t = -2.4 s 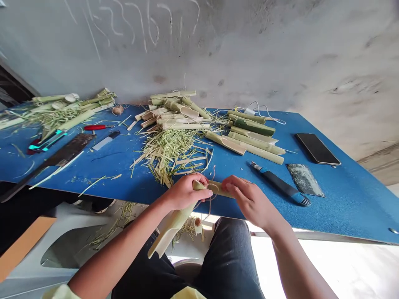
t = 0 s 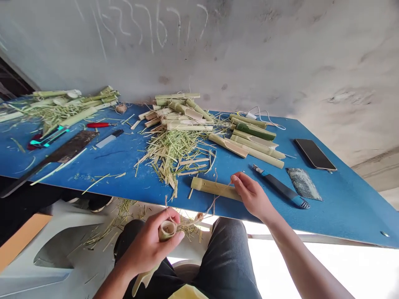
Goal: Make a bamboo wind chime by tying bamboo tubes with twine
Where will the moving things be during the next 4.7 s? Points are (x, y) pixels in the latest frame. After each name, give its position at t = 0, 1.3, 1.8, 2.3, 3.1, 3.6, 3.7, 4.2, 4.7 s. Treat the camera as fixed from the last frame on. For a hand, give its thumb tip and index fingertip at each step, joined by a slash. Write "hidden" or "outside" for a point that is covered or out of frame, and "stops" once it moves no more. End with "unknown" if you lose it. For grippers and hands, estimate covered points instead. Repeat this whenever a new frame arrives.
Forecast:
bamboo chime tube with twine: (156, 253) (189, 235) hidden hidden hidden (208, 224) (209, 219) hidden hidden
thin threading wire: hidden hidden hidden hidden (248, 168) (242, 176) (234, 178) stops
left hand: (183, 230)/(178, 227) (236, 200)/(230, 191) (223, 194)/(228, 193) (222, 190)/(222, 190) (224, 189)/(221, 192) (221, 181)/(218, 187) (221, 182)/(219, 188) (223, 188)/(222, 194) (223, 190)/(222, 196)
right hand: (232, 176)/(234, 187) (225, 192)/(229, 201) (124, 154)/(140, 159) (108, 151)/(111, 151) (263, 174)/(261, 179) (237, 185)/(235, 187) (238, 188)/(237, 188) (238, 185)/(239, 186) (236, 185)/(237, 186)

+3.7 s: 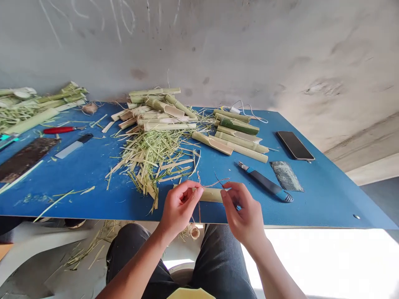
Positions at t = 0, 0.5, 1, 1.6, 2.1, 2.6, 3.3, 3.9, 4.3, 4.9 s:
thin threading wire: (219, 180) (223, 179) (222, 179) hidden hidden (227, 189) (217, 189) (209, 189) (208, 192) hidden
left hand: (204, 187)/(203, 193) (207, 193)/(207, 200) (208, 196)/(207, 202) (207, 191)/(208, 195) (205, 190)/(205, 197) (204, 190)/(205, 197) (204, 189)/(202, 197) (206, 194)/(204, 200) (208, 195)/(206, 196) (214, 201)/(215, 200)
right hand: (223, 192)/(222, 191) (223, 188)/(224, 189) (221, 189)/(223, 189) (205, 199)/(208, 203) (213, 191)/(211, 199) (234, 186)/(232, 190) (214, 196)/(211, 204) (208, 194)/(208, 196) (210, 192)/(209, 199) (218, 197)/(214, 200)

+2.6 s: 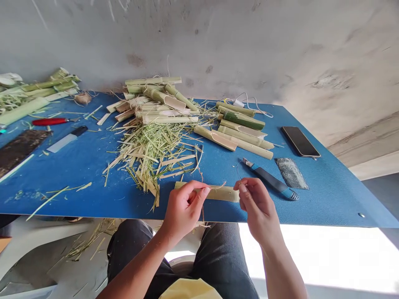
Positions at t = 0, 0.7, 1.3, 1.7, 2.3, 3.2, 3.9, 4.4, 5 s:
thin threading wire: (232, 188) (222, 188) (213, 188) (213, 190) hidden hidden hidden hidden hidden
left hand: (208, 188)/(209, 195) (208, 188)/(206, 196) (210, 193)/(208, 199) (213, 194)/(210, 194) (219, 201)/(219, 198) (216, 198)/(214, 204) (212, 191)/(215, 206) (194, 230)/(195, 254) (158, 226)/(167, 236)
right hand: (240, 185)/(237, 188) (220, 196)/(215, 203) (213, 193)/(212, 195) (215, 191)/(213, 198) (223, 196)/(218, 199) (223, 196)/(216, 193) (222, 198)/(213, 193) (211, 223)/(202, 222) (180, 232)/(178, 235)

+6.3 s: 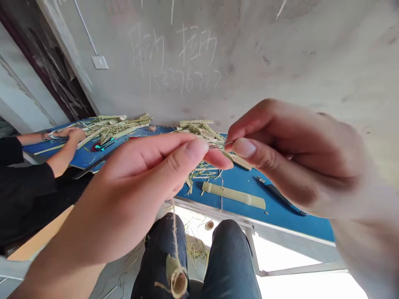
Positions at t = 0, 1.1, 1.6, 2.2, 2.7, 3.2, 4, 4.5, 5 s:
split bamboo slat with holes: (234, 195) (234, 195) (234, 195) (234, 195) (234, 195) (234, 195) (222, 199) (229, 198) (246, 218)
bamboo chime tube with twine: (177, 277) outside (181, 291) (194, 231) (197, 227) (196, 222) (197, 230) (194, 230) (197, 227)
thin threading wire: (219, 145) (211, 202) (232, 189) (214, 206) (207, 185) (203, 170) (188, 190) (186, 191) hidden
left hand: (201, 148)/(210, 161) (196, 202)/(218, 231) (222, 192)/(231, 208) (208, 201)/(216, 214) (202, 184)/(207, 195) (195, 174)/(202, 175) (183, 193)/(187, 199) (183, 193)/(188, 201) (183, 189)/(188, 197)
right hand: (232, 145)/(226, 153) (228, 202)/(235, 217) (239, 190)/(246, 199) (222, 201)/(222, 207) (214, 183)/(211, 187) (212, 180)/(210, 184) (210, 197)/(209, 189) (211, 195)/(211, 190) (212, 210)/(211, 203)

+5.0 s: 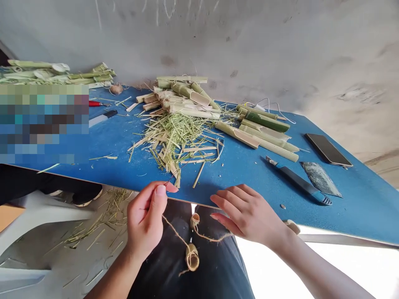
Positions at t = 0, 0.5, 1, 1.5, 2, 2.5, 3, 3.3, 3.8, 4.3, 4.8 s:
split bamboo slat with holes: (262, 220) (253, 242) (250, 240) (247, 254) (216, 236) (224, 197) (236, 203) (239, 205) (237, 207) (233, 211) (225, 212)
bamboo chime tube with twine: (192, 257) hidden hidden hidden (204, 282) (195, 267) (189, 266) (188, 269) (188, 270) (186, 275) (184, 277)
thin threading wire: hidden hidden hidden hidden hidden (151, 172) (189, 200) (196, 208) (200, 199) (196, 198) hidden
left hand: (164, 189)/(175, 197) (215, 243)/(217, 254) (231, 243)/(236, 249) (236, 252)/(232, 269) (221, 226)/(218, 238) (152, 189)/(160, 197) (172, 220)/(183, 222) (178, 221)/(188, 223) (178, 217)/(190, 219) (177, 219)/(189, 222) (183, 207)/(192, 211)
right hand: (215, 215)/(212, 203) (224, 197)/(217, 193) (229, 192)/(223, 187) (295, 212)/(282, 198) (244, 197)/(231, 186) (243, 204)/(243, 193) (248, 209)/(251, 225) (254, 216)/(257, 235) (250, 222)/(259, 242) (249, 229)/(258, 244) (258, 243)/(244, 234)

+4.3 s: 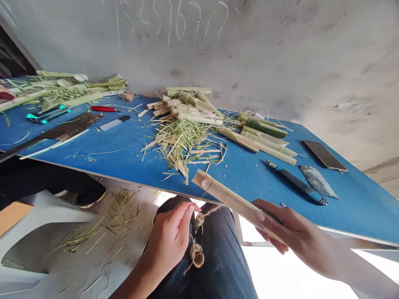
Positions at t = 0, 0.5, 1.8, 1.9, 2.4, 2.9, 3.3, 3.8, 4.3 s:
split bamboo slat with holes: (237, 204) (230, 204) (231, 192) (229, 192) (227, 196) (231, 193) stops
bamboo chime tube with twine: (197, 256) (196, 256) (201, 254) (200, 252) (196, 251) (197, 252) (196, 251) (196, 250) (197, 248)
thin threading wire: (204, 191) hidden (223, 191) (221, 191) (221, 197) (221, 194) (217, 191) (229, 188) (234, 175)
left hand: (188, 208)/(198, 212) (194, 198)/(201, 202) (223, 199)/(209, 188) (220, 201)/(208, 190) (215, 204)/(205, 195) (212, 203)/(204, 196) (213, 203)/(205, 200) (213, 203)/(204, 200) (219, 196)/(216, 189)
right hand: (252, 212)/(260, 231) (260, 223)/(248, 221) (228, 180)/(227, 193) (229, 181)/(227, 193) (229, 191)/(226, 201) (231, 193)/(227, 204) (225, 187)/(219, 193) (256, 178)/(240, 182) (260, 163)/(247, 169)

